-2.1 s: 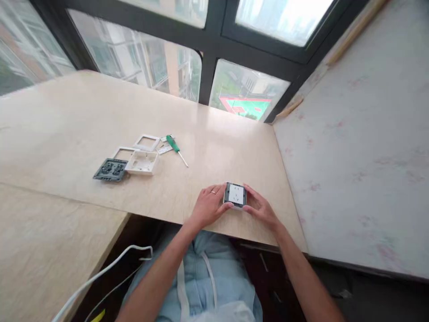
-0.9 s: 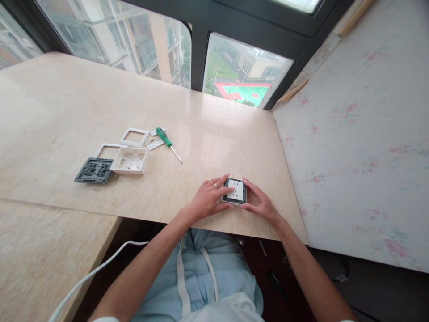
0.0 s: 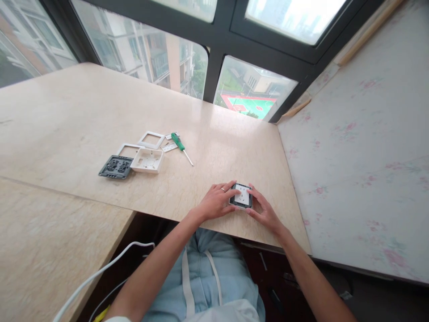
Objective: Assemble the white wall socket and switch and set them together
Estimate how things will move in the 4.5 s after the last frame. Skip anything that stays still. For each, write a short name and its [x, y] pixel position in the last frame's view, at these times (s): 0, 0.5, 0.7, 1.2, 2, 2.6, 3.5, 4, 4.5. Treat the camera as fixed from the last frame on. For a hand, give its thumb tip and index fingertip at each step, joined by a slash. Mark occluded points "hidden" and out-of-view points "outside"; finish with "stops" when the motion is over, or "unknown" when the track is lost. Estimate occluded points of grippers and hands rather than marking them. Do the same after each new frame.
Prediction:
small metal screw: hidden hidden hidden hidden hidden hidden [222, 159] [255, 184] [257, 189]
right hand: [246, 210]/[247, 191] [247, 209]/[247, 192] [246, 209]/[247, 192] [245, 190]/[244, 177] [167, 142]/[168, 147] [168, 143]/[170, 146] [223, 158]/[222, 160] [257, 183]/[256, 181] [260, 191]/[256, 190]

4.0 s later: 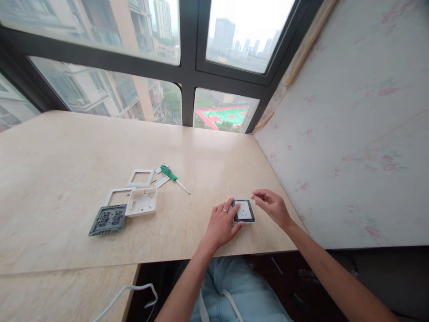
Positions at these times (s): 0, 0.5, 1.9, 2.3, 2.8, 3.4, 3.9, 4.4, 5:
small metal screw: [253, 198] [255, 202] [252, 207] stops
left hand: [241, 223]/[239, 204] [239, 222]/[239, 204] [239, 222]/[240, 203] [240, 222]/[239, 204] [240, 222]/[239, 204] [241, 222]/[239, 204] [241, 223]/[240, 204] [243, 223]/[236, 198] [243, 224]/[234, 197]
right hand: [254, 196]/[252, 194] [258, 202]/[254, 203] [256, 210]/[251, 208] [254, 211]/[249, 208] [255, 211]/[251, 210] [257, 208]/[253, 207] [257, 208]/[253, 207] [250, 224]/[249, 194] [249, 224]/[247, 198]

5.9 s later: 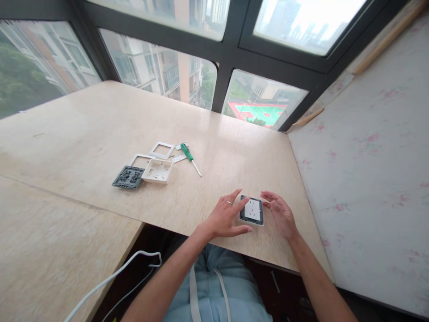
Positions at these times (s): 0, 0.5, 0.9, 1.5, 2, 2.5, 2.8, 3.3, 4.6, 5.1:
green-handled screwdriver: [190, 157] [190, 157] [190, 157] [197, 154] [261, 173] [307, 201] [306, 203] [311, 204] [295, 205] [295, 204]
left hand: [252, 233]/[249, 198] [252, 241]/[255, 211] stops
right hand: [271, 201]/[265, 193] [207, 158]/[207, 156] [184, 150]/[189, 148] [195, 146]/[196, 150] [263, 161]/[256, 163] [319, 198]/[316, 193] [311, 203]/[319, 197] [314, 204]/[324, 197] [292, 204]/[304, 197] [293, 205]/[305, 200]

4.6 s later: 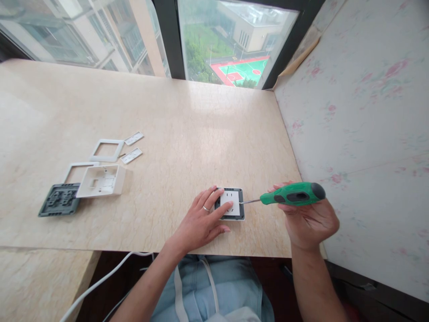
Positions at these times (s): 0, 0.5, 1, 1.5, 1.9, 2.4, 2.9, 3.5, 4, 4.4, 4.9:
green-handled screwdriver: [278, 197] [278, 195] [276, 183] [275, 193] [275, 194] [274, 197] [274, 198] [273, 197] [270, 199] [273, 205] [269, 204]
left hand: [228, 228]/[231, 205] [228, 228]/[231, 205] [228, 227]/[231, 205] [227, 226]/[231, 205] [228, 227]/[231, 205] [229, 230]/[232, 204] [225, 220]/[217, 183] [237, 218]/[236, 195] stops
right hand: [273, 200]/[288, 189] [274, 201]/[290, 192] [275, 186]/[291, 176] [262, 196]/[296, 172] [267, 200]/[306, 172] [264, 203]/[306, 176] [264, 204]/[304, 179] [262, 204]/[319, 176] [293, 206]/[297, 181] [273, 204]/[295, 186] [286, 210]/[295, 184]

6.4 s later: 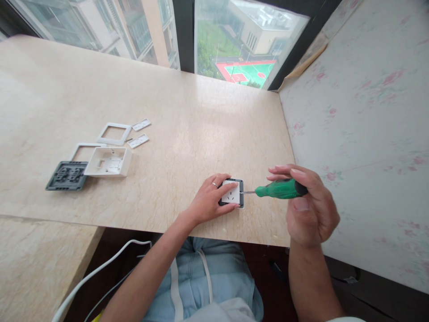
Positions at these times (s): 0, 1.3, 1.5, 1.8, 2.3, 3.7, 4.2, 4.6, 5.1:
green-handled screwdriver: [271, 191] [273, 190] [276, 191] [280, 190] [281, 196] [281, 195] [275, 193] [275, 198] [280, 199]
small metal screw: [241, 192] [244, 190] [244, 192] [245, 195] [248, 200] [248, 198] [246, 200] stops
right hand: [296, 200]/[295, 176] [288, 201]/[302, 175] [280, 197]/[292, 180] [297, 195]/[299, 171] [279, 201]/[304, 185] [278, 188]/[305, 189] [302, 201]/[290, 183] [264, 199]/[297, 189] [311, 205]/[294, 182]

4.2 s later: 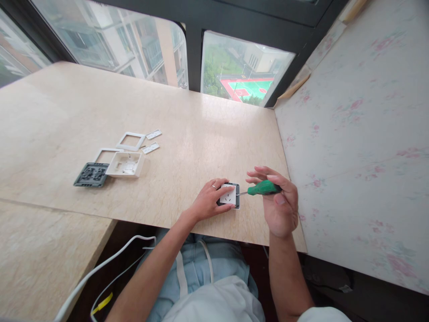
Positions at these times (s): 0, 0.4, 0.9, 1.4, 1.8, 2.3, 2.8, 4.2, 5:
left hand: [233, 206]/[236, 190] [233, 206]/[235, 190] [233, 206]/[235, 189] [234, 206]/[234, 189] [233, 206]/[235, 190] [233, 206]/[235, 189] [233, 206]/[235, 190] [233, 206]/[235, 190] [233, 214]/[228, 172]
right hand: [278, 195]/[269, 181] [253, 195]/[275, 186] [285, 198]/[271, 180] [265, 195]/[264, 181] [264, 197]/[270, 178] [271, 197]/[271, 179] [258, 189]/[271, 176] [273, 196]/[268, 177] [260, 190]/[270, 173]

